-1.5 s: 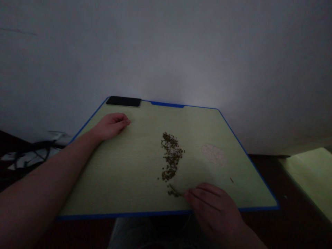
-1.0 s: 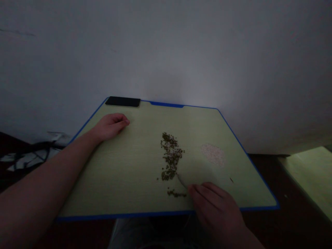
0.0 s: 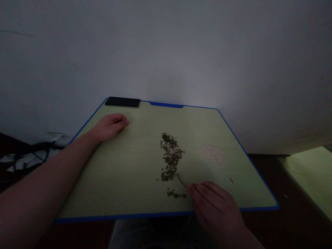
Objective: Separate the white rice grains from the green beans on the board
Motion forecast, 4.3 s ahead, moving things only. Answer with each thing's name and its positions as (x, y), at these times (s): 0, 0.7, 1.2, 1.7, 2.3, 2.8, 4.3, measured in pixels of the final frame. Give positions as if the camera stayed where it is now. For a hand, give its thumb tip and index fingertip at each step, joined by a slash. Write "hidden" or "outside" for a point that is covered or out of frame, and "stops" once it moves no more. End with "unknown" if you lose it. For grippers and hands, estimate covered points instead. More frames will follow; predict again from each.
clear plastic protractor: (183, 182) (181, 184) (189, 175) (189, 169) (189, 163) (189, 172) (187, 176)
right hand: (197, 195)/(187, 188) (196, 198)/(185, 192) (202, 188)/(192, 182) (202, 183)/(190, 176) (202, 174)/(192, 167) (202, 184)/(192, 176) (198, 177)/(189, 173)

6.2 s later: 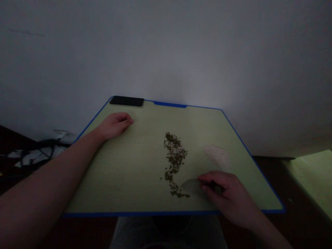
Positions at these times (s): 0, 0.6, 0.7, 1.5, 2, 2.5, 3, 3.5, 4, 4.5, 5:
clear plastic protractor: (192, 186) (188, 184) (187, 183) (185, 180) (187, 182) (185, 182) (186, 177) (183, 180) (182, 177) (183, 180) (184, 184)
right hand: (204, 184)/(196, 183) (199, 183)/(191, 181) (198, 183)/(190, 180) (196, 179)/(187, 177) (199, 182)/(191, 180) (197, 182)/(189, 181) (197, 177)/(189, 177) (195, 180)/(187, 178) (193, 178)/(185, 175) (195, 181)/(186, 179) (197, 184)/(188, 183)

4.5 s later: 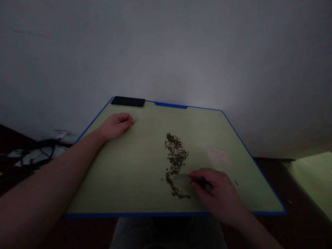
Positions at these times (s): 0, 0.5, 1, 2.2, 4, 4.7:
clear plastic protractor: (184, 181) (185, 184) (181, 177) (182, 191) (191, 174) (194, 174)
small cluster of green beans: (177, 192) (177, 192) (177, 192) (175, 200) (164, 194) (164, 194)
left hand: (134, 123)/(131, 127) (133, 123)/(131, 127) (134, 123)/(130, 127) (134, 123)/(131, 127) (133, 112)/(131, 107) (134, 111)/(123, 100)
right hand: (196, 182)/(187, 180) (197, 185)/(189, 183) (191, 177)/(183, 174) (194, 189)/(185, 187) (204, 177)/(197, 173) (206, 178)/(200, 174)

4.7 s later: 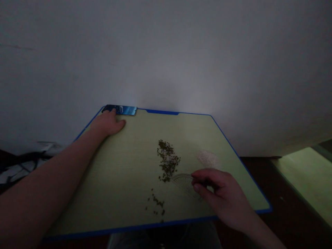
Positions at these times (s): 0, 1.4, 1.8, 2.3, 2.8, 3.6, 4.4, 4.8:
clear plastic protractor: (184, 181) (185, 183) (182, 178) (150, 156) (141, 172) (154, 208) (174, 210) (143, 217)
small cluster of green beans: (157, 203) (157, 203) (157, 203) (157, 203) (157, 203) (162, 214) (161, 221) (163, 222)
left hand: (126, 120)/(114, 109) (122, 124)/(113, 128) (123, 127)/(115, 133) (122, 132)/(115, 137) stops
right hand: (196, 183)/(190, 179) (198, 184)/(192, 180) (192, 180)/(186, 176) (159, 159)/(155, 155) (151, 170)/(144, 166) (163, 196)/(149, 199) (188, 207)/(179, 207) (154, 204)/(141, 207)

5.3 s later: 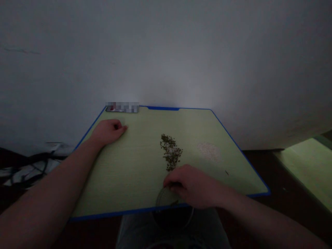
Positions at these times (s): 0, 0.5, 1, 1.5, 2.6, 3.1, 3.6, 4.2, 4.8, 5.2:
clear plastic protractor: (167, 198) (175, 195) (194, 181) (167, 184) (170, 180) (183, 181) (193, 166) (182, 172) (185, 170) (196, 155)
right hand: (174, 188)/(162, 190) (186, 191)/(175, 191) (206, 184)/(196, 183) (177, 204)/(166, 196) (175, 198)/(166, 189) (196, 200)/(183, 190) (204, 180)/(192, 173) (193, 187)/(182, 180) (198, 181)/(186, 176) (203, 166)/(195, 161)

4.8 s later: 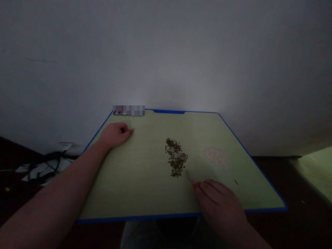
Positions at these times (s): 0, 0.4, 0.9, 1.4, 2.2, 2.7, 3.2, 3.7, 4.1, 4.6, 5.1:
clear plastic protractor: (191, 178) (203, 162) (199, 168) (199, 167) (193, 171) (191, 174) (191, 180) (190, 182) (189, 183) (188, 180) (182, 190)
right hand: (205, 191)/(193, 185) (210, 174)/(202, 168) (209, 181)/(199, 176) (210, 175)/(202, 170) (207, 176)/(197, 172) (207, 178)/(196, 175) (208, 183)/(196, 179) (208, 186)/(195, 182) (206, 186)/(194, 183) (204, 184)/(193, 181) (202, 196)/(186, 193)

